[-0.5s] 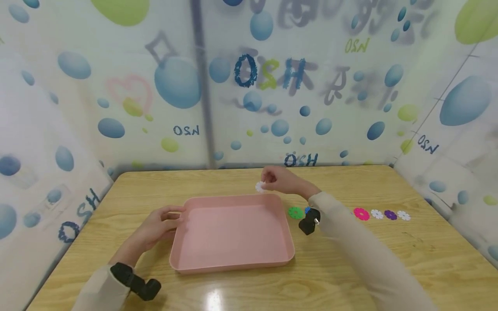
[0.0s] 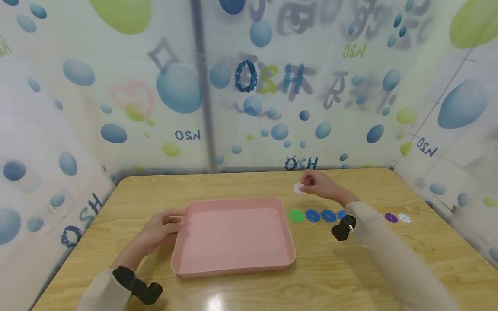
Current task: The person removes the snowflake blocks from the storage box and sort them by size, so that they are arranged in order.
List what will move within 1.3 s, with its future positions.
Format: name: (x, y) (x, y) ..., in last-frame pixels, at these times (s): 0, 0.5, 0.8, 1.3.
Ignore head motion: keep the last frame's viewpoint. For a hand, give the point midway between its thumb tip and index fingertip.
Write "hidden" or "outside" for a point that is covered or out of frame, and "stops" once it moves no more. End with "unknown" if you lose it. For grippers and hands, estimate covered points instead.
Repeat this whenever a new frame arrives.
small white snowflake block: (299, 188) (332, 191) (350, 196) hidden
right hand: (297, 188) (330, 191) (349, 195) unknown

